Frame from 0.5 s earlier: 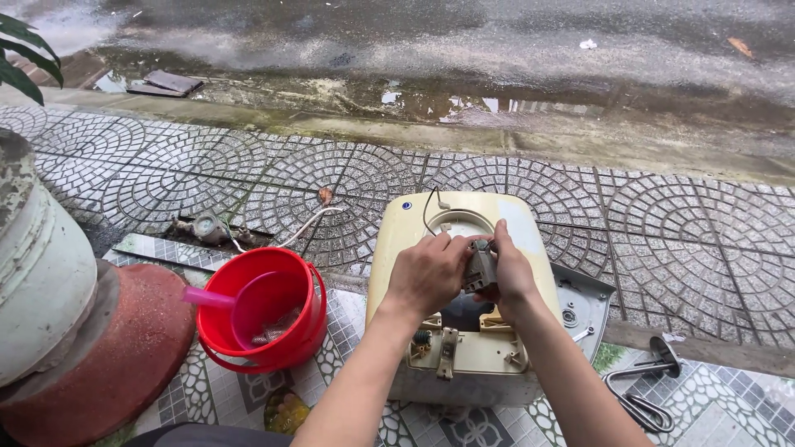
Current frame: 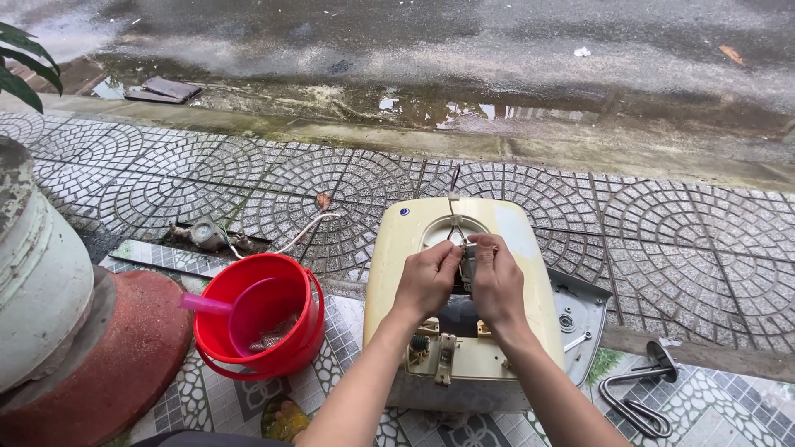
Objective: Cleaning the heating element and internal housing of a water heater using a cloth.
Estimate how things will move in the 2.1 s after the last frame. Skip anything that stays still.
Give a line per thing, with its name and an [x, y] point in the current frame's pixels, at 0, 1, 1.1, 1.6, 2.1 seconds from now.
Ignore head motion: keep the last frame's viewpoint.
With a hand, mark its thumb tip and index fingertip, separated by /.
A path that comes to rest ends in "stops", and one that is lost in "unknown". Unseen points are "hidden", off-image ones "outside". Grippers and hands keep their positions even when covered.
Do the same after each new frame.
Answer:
gray thermostat with attached wires: [468, 261] [485, 249] [481, 248] [481, 269] [505, 247]
left hand: [459, 248]/[455, 270] [470, 242]/[457, 257] [468, 243]/[470, 261] [463, 255]/[452, 261] [483, 294]/[473, 342]
right hand: [490, 234]/[471, 243] [484, 255]/[481, 222] [499, 240]/[481, 228] [500, 215]/[463, 242] [540, 205]/[492, 219]

